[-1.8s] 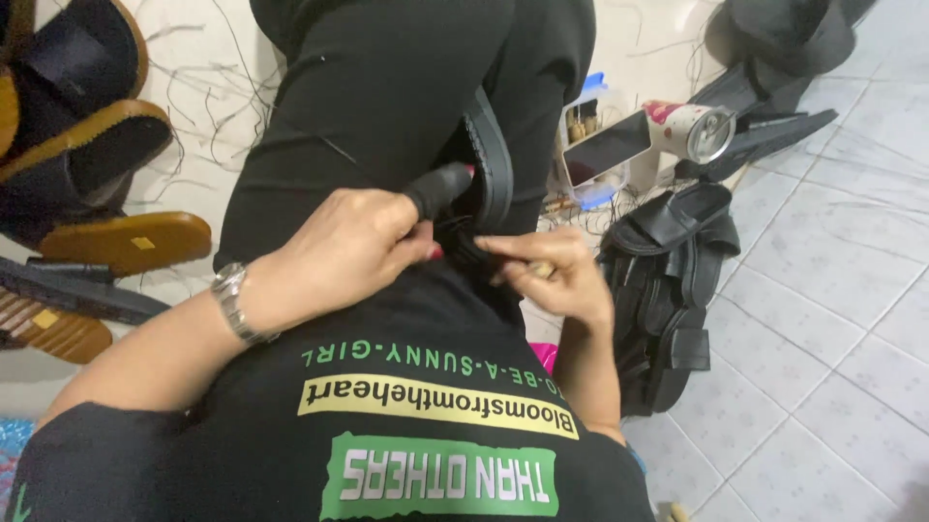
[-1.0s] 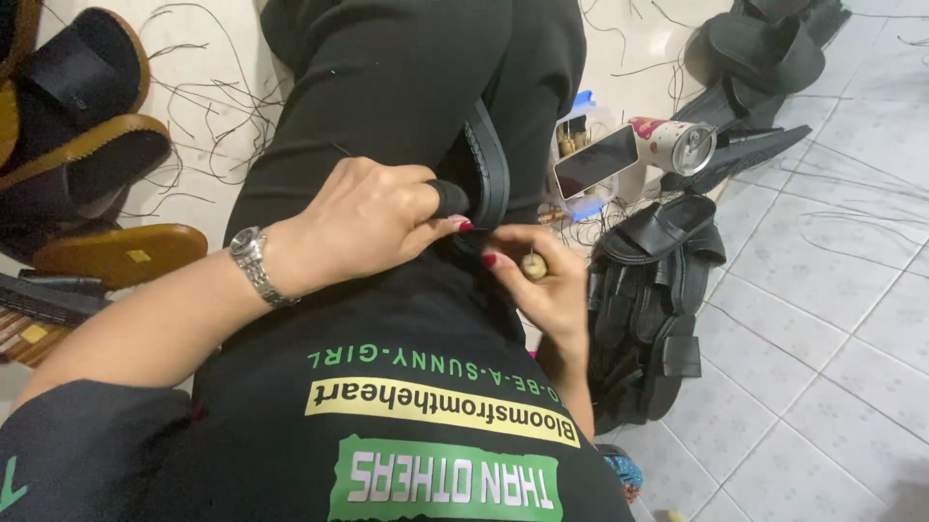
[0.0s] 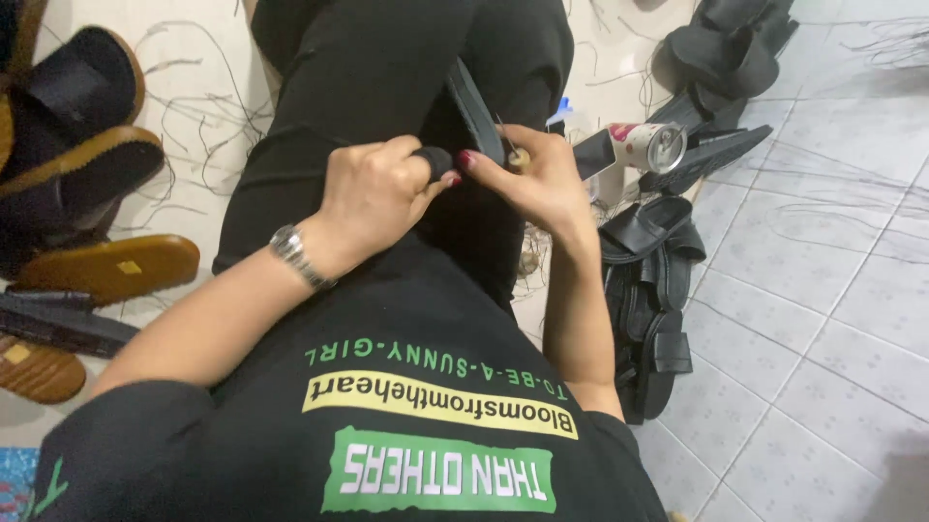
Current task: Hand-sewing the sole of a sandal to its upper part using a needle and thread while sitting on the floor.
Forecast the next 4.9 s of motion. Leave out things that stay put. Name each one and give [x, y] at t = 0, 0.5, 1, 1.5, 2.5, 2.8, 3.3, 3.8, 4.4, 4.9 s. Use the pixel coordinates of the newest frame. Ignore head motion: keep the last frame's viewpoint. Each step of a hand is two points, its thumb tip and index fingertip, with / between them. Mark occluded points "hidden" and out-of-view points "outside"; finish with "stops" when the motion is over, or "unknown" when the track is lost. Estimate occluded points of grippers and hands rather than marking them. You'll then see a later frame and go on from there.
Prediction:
black slide sandal: [472, 119] [454, 94] [473, 92] [473, 139] [475, 136] [477, 138] [479, 134] [477, 136] [477, 134] [471, 125]
wooden-handled sewing awl: [515, 155] [569, 172] [531, 172] [514, 228] [492, 209] [497, 212] [498, 210] [502, 208] [492, 211] [509, 226]
black sewing thread: [456, 168] [412, 146] [382, 150] [361, 154] [446, 209] stops
left hand: [452, 171]/[403, 196] [410, 162]/[396, 124] [451, 210]/[446, 196] [104, 31]/[120, 53] [459, 125]/[428, 141] [460, 127]/[433, 139] [459, 149]/[442, 142] [463, 147]/[434, 145] [459, 119]/[434, 136] [467, 172]/[435, 159]
right hand: [475, 164]/[485, 142] [543, 188]/[523, 148] [486, 180]/[488, 133] [520, 263]/[510, 211] [509, 242]/[486, 194] [510, 242]/[488, 197] [507, 241]/[485, 198] [508, 246]/[486, 199] [503, 236]/[484, 198] [493, 232]/[502, 195]

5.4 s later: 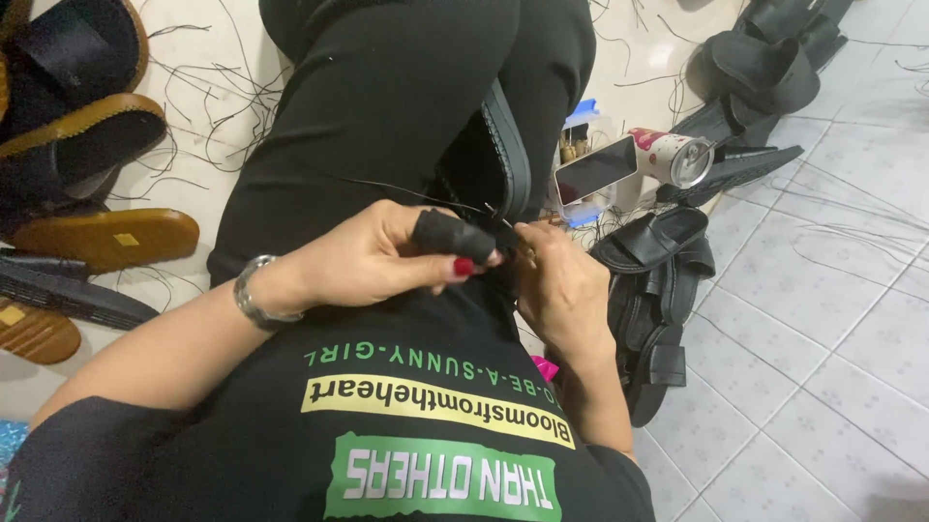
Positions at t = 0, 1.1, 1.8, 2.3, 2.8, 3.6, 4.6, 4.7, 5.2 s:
black slide sandal: [498, 151] [509, 152] [511, 160] [508, 156] [508, 156] [508, 156] [508, 156] [516, 129] [512, 120]
wooden-handled sewing awl: [515, 238] [578, 277] [604, 273] [576, 273] [547, 273] [505, 348] [521, 240] [517, 231] [546, 248]
black sewing thread: [433, 200] [502, 244] [530, 248] [480, 238] [485, 246] [471, 277] [449, 201] [467, 215] [461, 212]
left hand: [465, 263]/[486, 239] [492, 230]/[478, 195] [487, 238]/[475, 221] [393, 175]/[355, 174] [461, 223]/[408, 226] [484, 238]/[422, 242] [410, 144]/[386, 142] [467, 175]/[436, 167] [493, 172]/[459, 156]
right hand: [515, 244]/[518, 223] [520, 268]/[532, 257] [559, 281]/[567, 283] [567, 260]/[582, 265] [501, 269]/[515, 235] [472, 330]/[460, 326] [538, 260]/[528, 223] [534, 256]/[521, 218] [538, 257]/[519, 205]

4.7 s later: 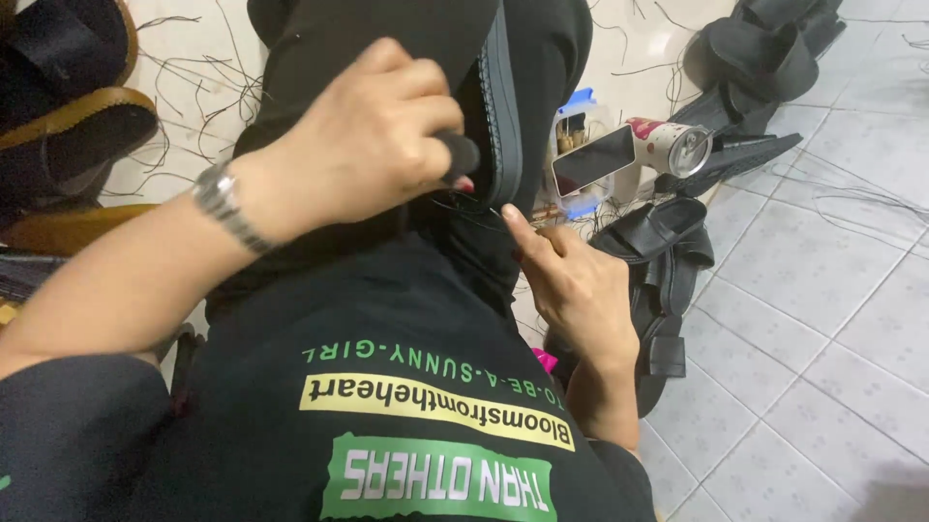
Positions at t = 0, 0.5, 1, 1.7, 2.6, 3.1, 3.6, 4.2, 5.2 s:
wooden-handled sewing awl: [508, 222] [538, 238] [521, 216] [532, 229] [525, 216] [517, 216] [500, 204] [493, 222] [559, 286]
black sewing thread: [456, 206] [450, 203] [450, 203] [450, 203] [450, 203] [450, 203] [450, 203] [430, 203] [485, 241]
left hand: [454, 165]/[422, 157] [482, 161]/[446, 146] [476, 140]/[443, 147] [485, 163]/[450, 149] [484, 164]/[446, 150] [480, 153]/[445, 153] [484, 151]/[448, 145] [442, 266]/[470, 234] [461, 220]/[466, 184]
right hand: [527, 246]/[511, 208] [532, 247]/[509, 195] [518, 241]/[499, 195] [519, 250]/[507, 196] [516, 238]/[499, 194] [513, 239]/[497, 196] [504, 226]/[494, 188] [501, 238]/[507, 217] [496, 281]/[506, 269]

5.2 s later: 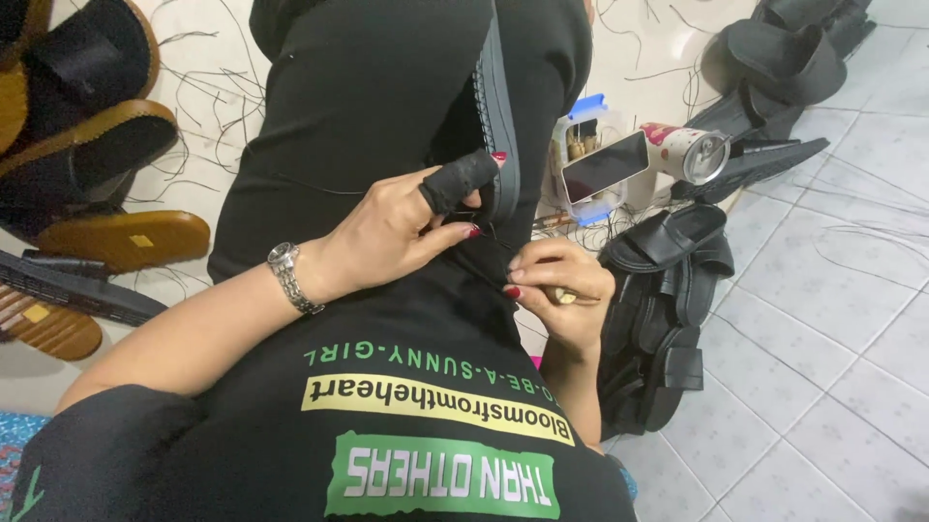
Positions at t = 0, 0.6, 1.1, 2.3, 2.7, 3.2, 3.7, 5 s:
wooden-handled sewing awl: [568, 296] [585, 275] hidden [532, 301] [523, 232] [545, 242] [535, 221] [516, 219]
black sewing thread: [493, 249] [511, 249] [491, 234] [483, 253] [406, 177] [458, 218] stops
left hand: [469, 229]/[476, 193] [468, 234]/[465, 216] [375, 156]/[354, 133] [463, 223]/[402, 223] [100, 30]/outside [468, 157]/[440, 163] [477, 140]/[445, 157] [475, 165]/[450, 163]
right hand: [504, 290]/[515, 278] [540, 284]/[543, 285] [649, 281]/[643, 285] [479, 281]/[480, 281] [540, 262]/[527, 216] [538, 253]/[513, 206] [532, 245]/[511, 202] [522, 247]/[506, 206]

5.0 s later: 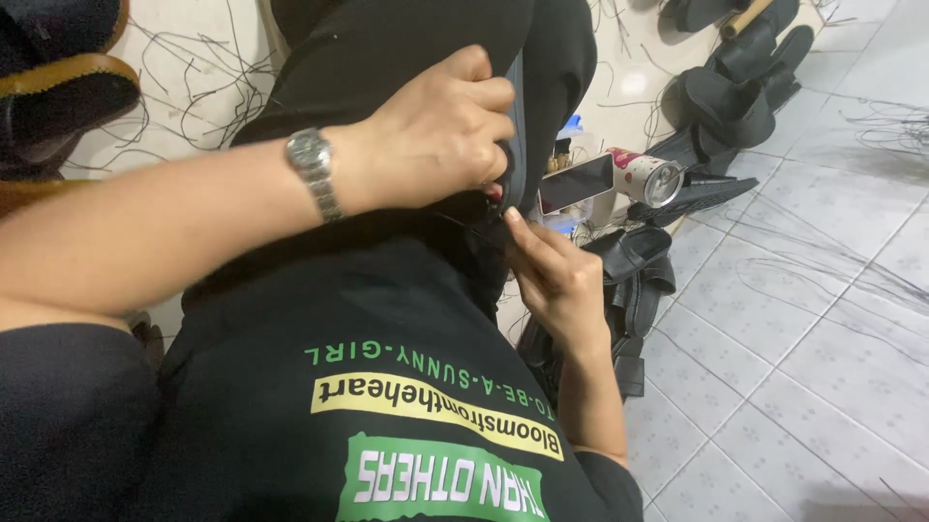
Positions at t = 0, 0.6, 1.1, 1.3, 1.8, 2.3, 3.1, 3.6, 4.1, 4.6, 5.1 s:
black slide sandal: [515, 133] [510, 141] [510, 141] [510, 141] [510, 141] [510, 141] [511, 136] [507, 141] [505, 129] [505, 129] [520, 106]
wooden-handled sewing awl: [518, 226] [512, 231] [509, 237] [508, 230] [526, 235] [513, 237] [565, 290] [551, 282] [788, 337] [534, 252] [533, 194]
black sewing thread: [464, 219] [437, 200] [485, 242] [477, 249] [475, 222] [481, 221] [500, 244] [480, 232] [431, 172] [482, 223] [478, 233]
left hand: [493, 170]/[469, 165] [461, 268]/[482, 252] [468, 224]/[456, 231] [480, 219]/[469, 218] [436, 249]/[428, 236] [471, 236]/[474, 215] [499, 236]/[496, 203] [456, 253]/[460, 221] [160, 22]/outside [474, 202]/[437, 211] [481, 239]/[426, 220]
right hand: [520, 253]/[512, 213] [522, 254]/[526, 230] [519, 258]/[520, 239] [517, 246]/[518, 233] [531, 257]/[535, 236] [521, 253]/[522, 233] [514, 296]/[520, 293] [518, 273]/[506, 261] [769, 295]/[803, 301] [487, 232]/[492, 242] [489, 179]/[506, 154]

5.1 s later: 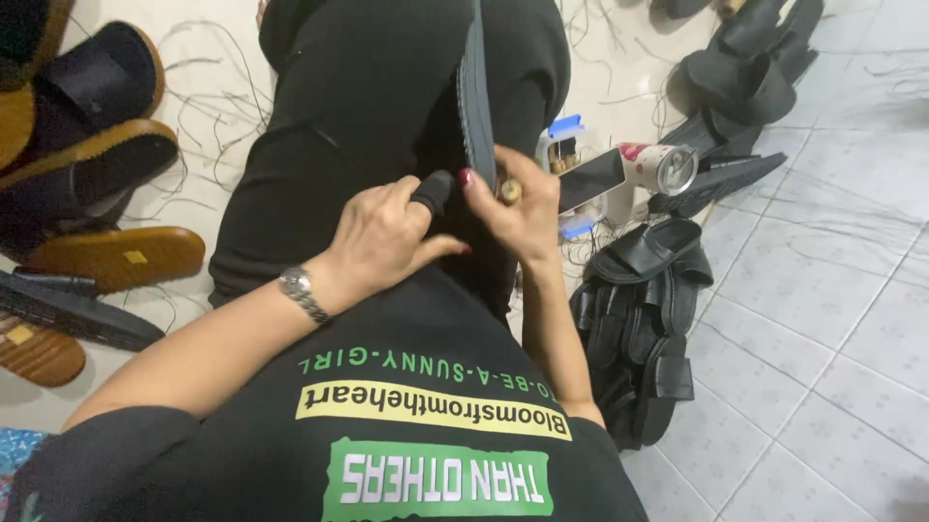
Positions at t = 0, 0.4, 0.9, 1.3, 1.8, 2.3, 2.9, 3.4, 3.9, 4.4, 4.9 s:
black slide sandal: [473, 104] [474, 123] [474, 123] [465, 118] stops
wooden-handled sewing awl: [509, 190] [513, 324] [528, 241] [525, 239] [510, 220] [504, 217] [482, 223] [466, 231] [475, 237] [465, 231] [465, 232]
black sewing thread: [462, 235] [471, 280] [386, 201] [435, 217] [435, 217] [435, 217] [435, 217] [446, 223] [430, 246] [445, 236] [443, 235]
left hand: [464, 240]/[409, 228] [466, 257]/[411, 259] [217, 90]/[199, 70] [445, 166]/[420, 174] [453, 157]/[429, 169] [453, 156]/[436, 162] [443, 160]/[414, 172] [441, 212]/[397, 209] [423, 261]/[439, 243] [439, 227]/[435, 218] [430, 239]/[432, 230]
right hand: [464, 181]/[477, 155] [485, 311]/[474, 302] [516, 257]/[494, 218] [518, 253]/[488, 210] [514, 249]/[484, 207] [510, 249]/[484, 205] [498, 240]/[476, 211] [481, 252]/[472, 216] [488, 252]/[482, 231] [477, 243]/[473, 228] [479, 243]/[470, 227]

